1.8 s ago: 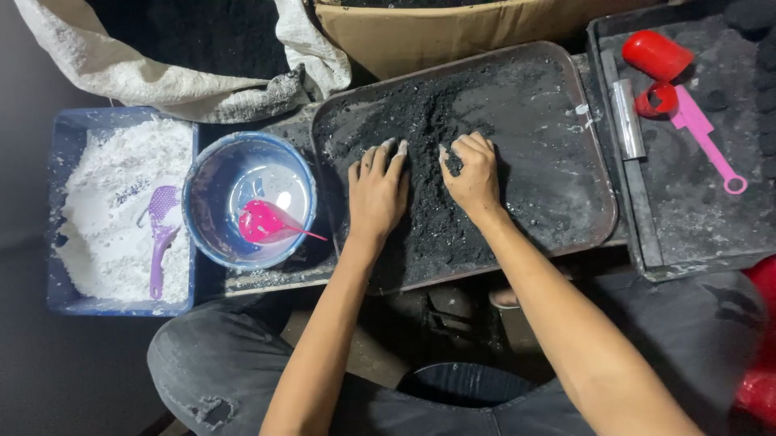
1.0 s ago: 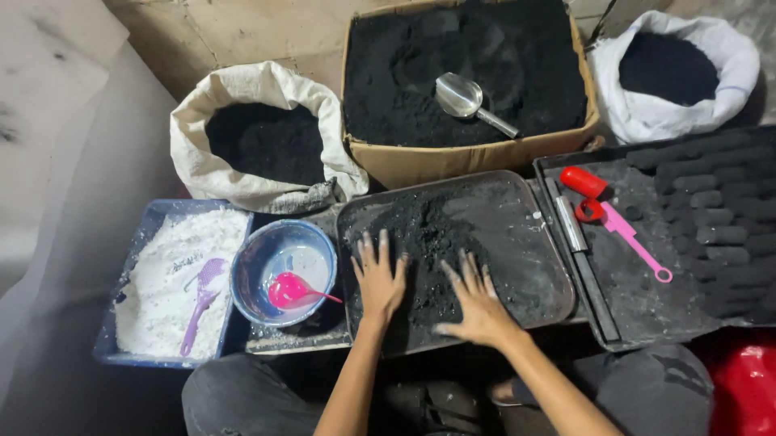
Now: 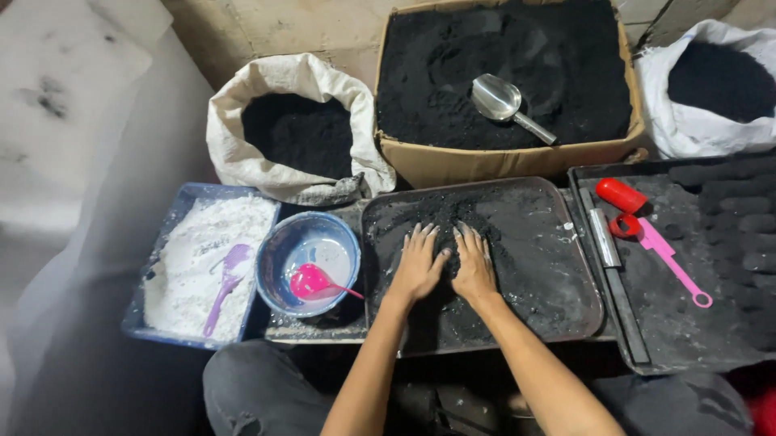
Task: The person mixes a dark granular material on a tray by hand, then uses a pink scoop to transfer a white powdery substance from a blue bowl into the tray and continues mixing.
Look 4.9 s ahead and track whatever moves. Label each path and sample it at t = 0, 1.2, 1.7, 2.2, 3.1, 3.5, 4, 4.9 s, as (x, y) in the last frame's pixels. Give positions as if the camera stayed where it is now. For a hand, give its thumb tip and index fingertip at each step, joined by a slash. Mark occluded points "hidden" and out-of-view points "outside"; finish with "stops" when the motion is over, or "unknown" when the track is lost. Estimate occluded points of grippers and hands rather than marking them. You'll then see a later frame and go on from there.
left hand: (449, 253)/(438, 231) (446, 327)/(432, 287) (445, 321)/(433, 282) (449, 318)/(434, 281) (448, 317)/(434, 280) (448, 316)/(433, 281) (447, 315)/(433, 280) (452, 310)/(450, 286)
right hand: (453, 269)/(456, 230) (452, 293)/(465, 254) (456, 303)/(458, 275) (454, 277)/(458, 281) (463, 295)/(464, 273) (460, 278)/(471, 283) (498, 300)/(508, 279) (501, 296)/(507, 287)

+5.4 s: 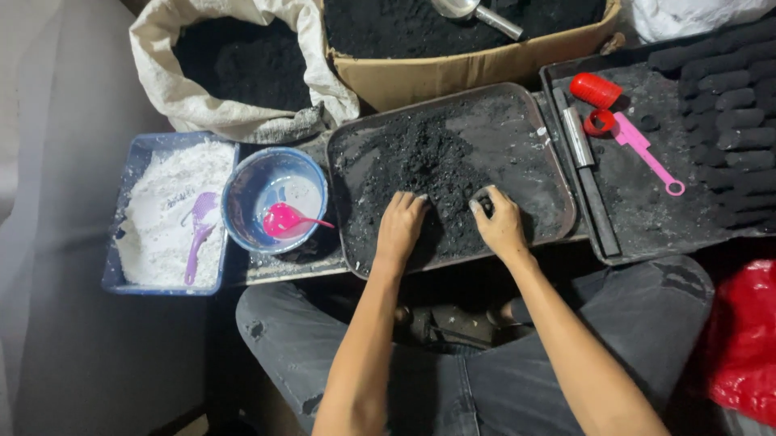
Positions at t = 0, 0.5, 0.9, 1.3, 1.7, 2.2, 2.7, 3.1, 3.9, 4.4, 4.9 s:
dark granular mixture: (422, 172) (421, 174) (423, 173) (420, 185) (429, 197) (424, 176) stops
left hand: (426, 209)/(424, 200) (431, 190)/(425, 197) (428, 206)/(419, 192) (415, 218)/(413, 209) (418, 210)/(408, 213) (415, 207)/(410, 204) (415, 211)/(411, 192) (406, 224)/(401, 216) (414, 199)/(405, 214) (456, 217)/(459, 195) (435, 200)/(435, 197)

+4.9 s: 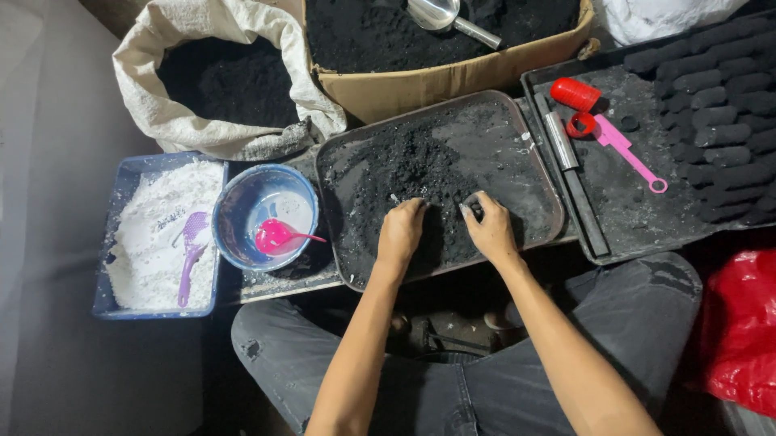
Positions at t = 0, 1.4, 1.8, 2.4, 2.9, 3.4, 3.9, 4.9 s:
left hand: (425, 209)/(426, 206) (394, 186)/(395, 179) (401, 197)/(388, 167) (426, 227)/(403, 189) (414, 216)/(409, 187) (388, 250)/(379, 230) (392, 228)/(394, 227) (453, 231)/(455, 231)

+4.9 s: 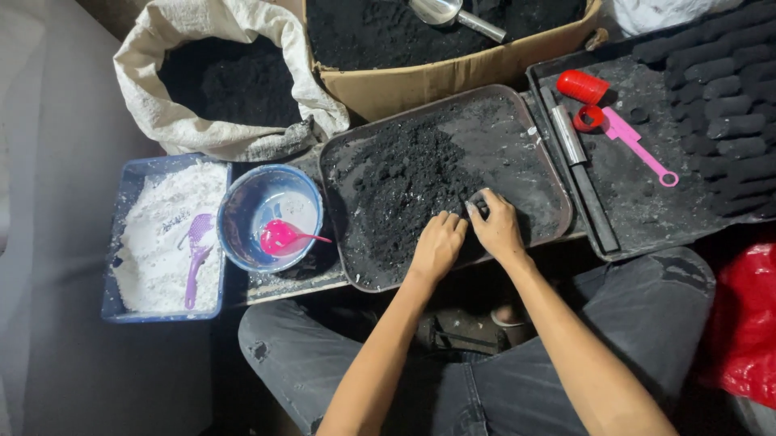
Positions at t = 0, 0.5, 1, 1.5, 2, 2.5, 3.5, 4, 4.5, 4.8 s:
dark granular mixture: (410, 182) (410, 180) (407, 181) (406, 182) (418, 180) (418, 180) (426, 184) (433, 188) (421, 184) (420, 182)
left hand: (459, 229)/(461, 229) (455, 240)/(453, 233) (451, 235)/(453, 234) (453, 234)/(446, 225) (449, 223)/(411, 171) (425, 207)/(426, 173) (431, 170)/(404, 142) (447, 180)/(427, 151) (420, 224)/(419, 203) (426, 214)/(423, 202)

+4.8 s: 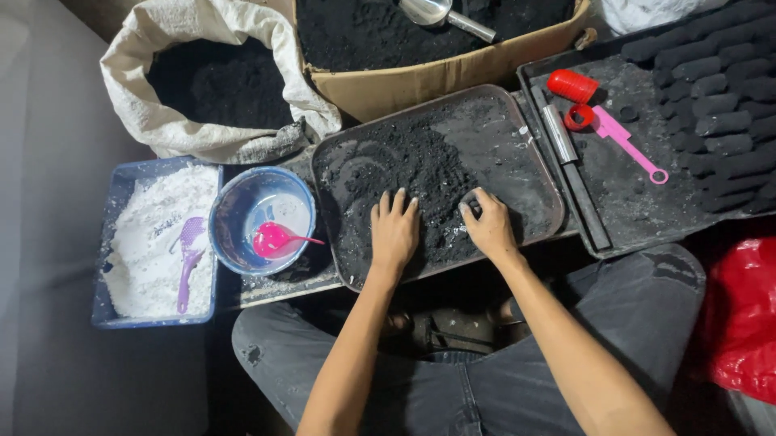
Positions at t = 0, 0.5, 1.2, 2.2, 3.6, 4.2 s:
left hand: (419, 214)/(415, 202) (412, 211)/(413, 190) (397, 243)/(392, 225) (396, 186)/(388, 179) (362, 202)/(363, 199) (386, 186)/(380, 211)

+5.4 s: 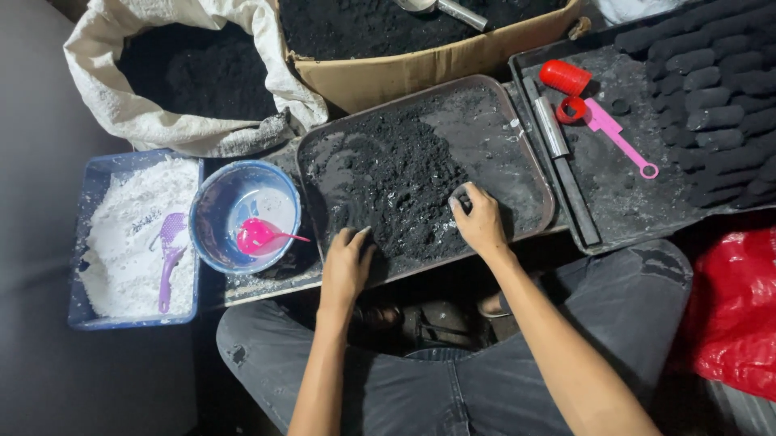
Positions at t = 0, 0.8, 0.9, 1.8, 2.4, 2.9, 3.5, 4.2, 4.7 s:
left hand: (372, 248)/(368, 230) (393, 242)/(383, 233) (397, 238)/(385, 232) (398, 232)/(396, 231) (400, 237)/(395, 242) (407, 200)/(400, 206) (402, 221)/(366, 182) (384, 220)/(366, 187) (385, 218)/(366, 187)
right hand: (453, 202)/(454, 197) (454, 201)/(455, 197) (454, 201)/(455, 196) (452, 202)/(456, 194) (452, 202)/(453, 197) (455, 202)/(455, 198) (442, 203)/(453, 186) (439, 213)/(436, 174) (487, 228)/(486, 186)

